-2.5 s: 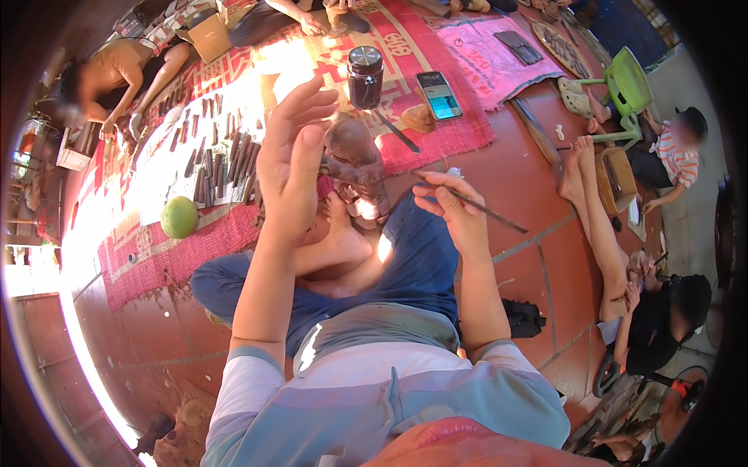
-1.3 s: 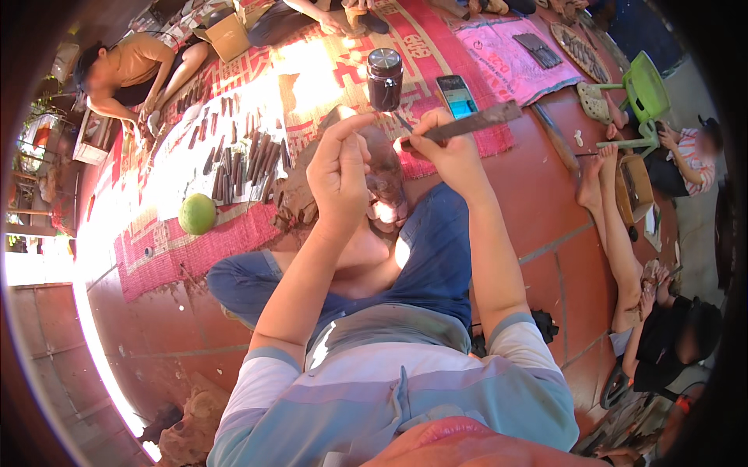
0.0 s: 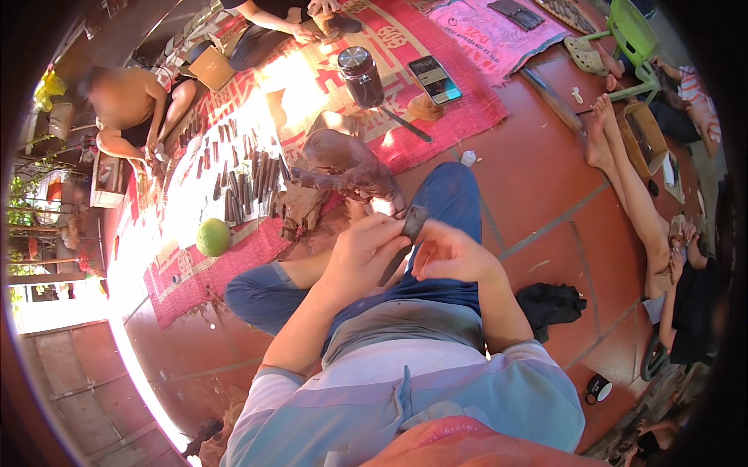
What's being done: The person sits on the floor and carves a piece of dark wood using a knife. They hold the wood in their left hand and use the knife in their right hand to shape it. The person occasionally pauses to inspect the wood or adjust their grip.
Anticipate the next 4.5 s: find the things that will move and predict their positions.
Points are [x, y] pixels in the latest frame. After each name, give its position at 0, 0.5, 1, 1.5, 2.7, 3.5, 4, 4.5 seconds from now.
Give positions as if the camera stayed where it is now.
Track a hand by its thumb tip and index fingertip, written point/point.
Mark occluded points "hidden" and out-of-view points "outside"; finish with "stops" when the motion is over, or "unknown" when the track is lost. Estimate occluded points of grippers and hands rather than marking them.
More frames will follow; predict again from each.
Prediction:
flat steel carving knife: [403, 243] [434, 219] [403, 170] [404, 171] [399, 168] [397, 156] [409, 161] [398, 164]
dark wood carving: [348, 170] [348, 170] [348, 170] [345, 167] [336, 169] [353, 166] [346, 169] [333, 171]
left hand: [403, 238]/[403, 232] [398, 217]/[400, 219] [319, 125]/[328, 116] [354, 119]/[356, 130] [339, 112]/[353, 116] [354, 97]/[375, 114] [345, 96]/[366, 110] [326, 106]/[342, 114]
right hand: [421, 269]/[410, 237] [430, 228]/[429, 203] [398, 170]/[395, 156] [396, 170]/[397, 164] [393, 169]/[399, 164] [398, 155]/[399, 148] [404, 156]/[405, 150] [380, 159]/[384, 155]

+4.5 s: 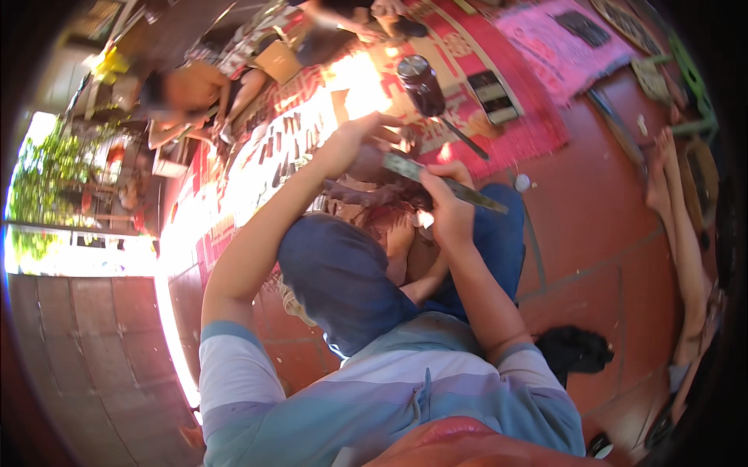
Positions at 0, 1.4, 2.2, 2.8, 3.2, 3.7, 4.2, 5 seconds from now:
flat steel carving knife: [444, 183] [446, 176] [449, 172] [448, 182] [438, 186] [447, 195] [441, 190] [440, 157]
dark wood carving: [379, 181] [395, 179] [390, 177] stops
right hand: [427, 176]/[431, 172] [432, 165]/[434, 163] [436, 161]/[437, 157] [430, 173]/[432, 167] [422, 178]/[425, 174] [431, 182]/[435, 181] [431, 177]/[434, 175] [428, 152]/[431, 149]

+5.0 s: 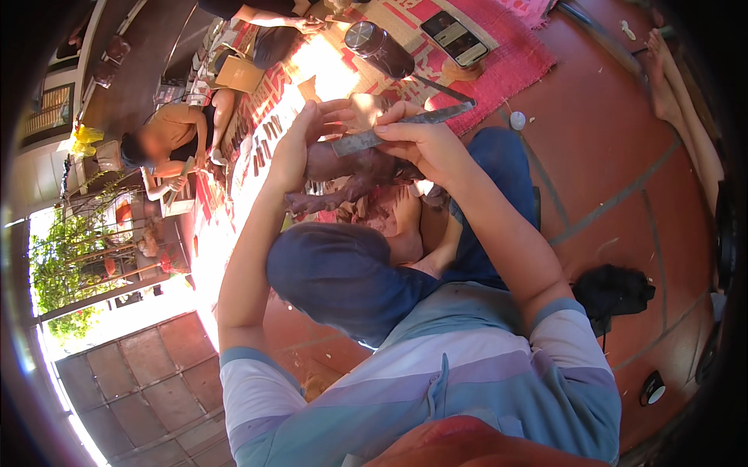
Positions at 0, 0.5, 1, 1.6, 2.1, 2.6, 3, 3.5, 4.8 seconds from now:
flat steel carving knife: [403, 128] [417, 129] [405, 123] [405, 113] [422, 116] [421, 117] [414, 117] [424, 118] [423, 116]
dark wood carving: [352, 169] [355, 170] [362, 168] [363, 159] [367, 160] [368, 163] [367, 164] [367, 160] [374, 159]
left hand: [314, 103]/[346, 106] [318, 102]/[354, 107] [325, 101]/[358, 103] [328, 95]/[362, 99] [339, 94]/[373, 98] [333, 97]/[368, 102] [328, 96]/[365, 101] [330, 93]/[367, 96] [331, 90]/[369, 96]
right hand: [389, 128]/[391, 124] [402, 130]/[402, 124] [387, 129]/[389, 122] [382, 120]/[384, 112] [401, 125]/[402, 117] [393, 124]/[394, 115] [392, 121]/[391, 112] [401, 122]/[401, 114] [402, 118]/[403, 111]

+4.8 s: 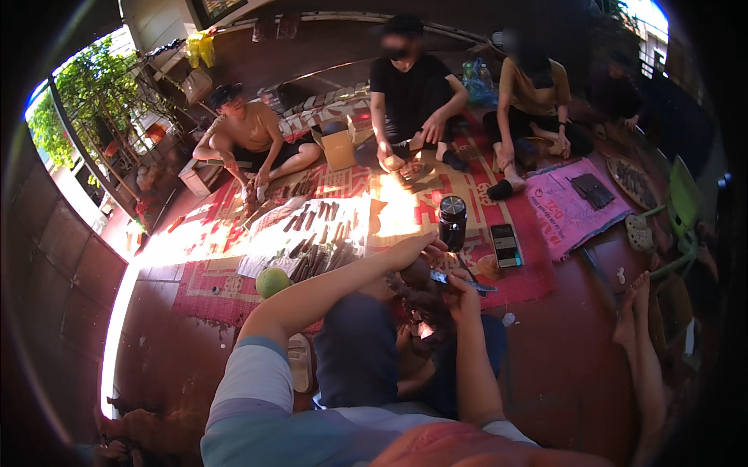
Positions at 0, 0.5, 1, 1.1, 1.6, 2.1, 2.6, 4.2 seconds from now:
left hand: [434, 231]/[445, 250] [448, 244]/[447, 255] [442, 231]/[445, 250] [438, 228]/[443, 248] [441, 228]/[444, 246] [439, 228]/[441, 245] [437, 233]/[439, 247] [433, 232]/[436, 245]

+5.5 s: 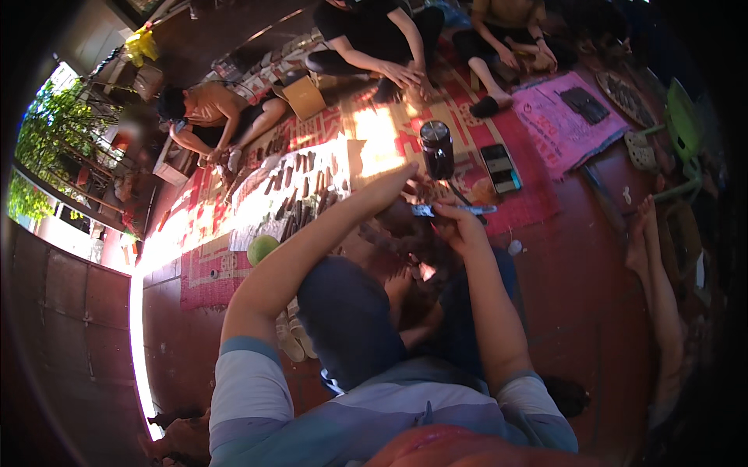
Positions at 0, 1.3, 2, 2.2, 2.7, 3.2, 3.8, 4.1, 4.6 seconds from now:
flat steel carving knife: [453, 211] [467, 229] [454, 258] [452, 251] [454, 250] [453, 259] [447, 245] [452, 251] [460, 248]
left hand: [415, 162]/[423, 181] [415, 197]/[421, 188] [401, 175]/[407, 208] [398, 175]/[404, 205] [407, 173]/[418, 193] [407, 175]/[418, 195] [404, 177]/[415, 196] [404, 172]/[415, 191] [422, 172]/[430, 179]
right hand: [438, 206]/[442, 201] [450, 220]/[452, 214] [430, 244]/[437, 244] [424, 241]/[432, 241] [427, 237]/[432, 236] [430, 247]/[433, 245] [423, 241]/[427, 239] [425, 243]/[430, 242] [440, 239]/[442, 233]

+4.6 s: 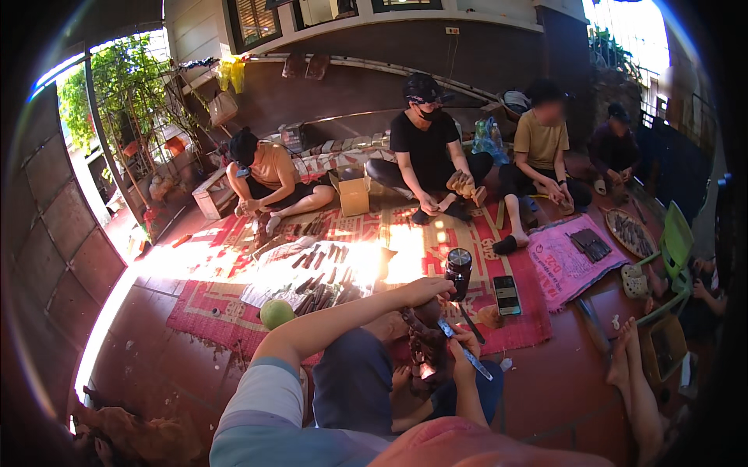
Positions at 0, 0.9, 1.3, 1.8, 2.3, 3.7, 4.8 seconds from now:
flat steel carving knife: [465, 350] [465, 356] [464, 354] [469, 351] [470, 349] [462, 354] [490, 387]
left hand: [451, 284]/[454, 292] [429, 242]/[430, 240] [352, 240]/[345, 242] [458, 278]/[460, 273] [451, 283]/[453, 298] [446, 279]/[449, 292] [291, 363]/[301, 362]
right hand: [451, 341]/[453, 336] [455, 351]/[457, 346] [452, 348]/[453, 344] [457, 342]/[458, 340] [452, 337]/[457, 336] [445, 344]/[450, 340] [473, 377]/[475, 372]

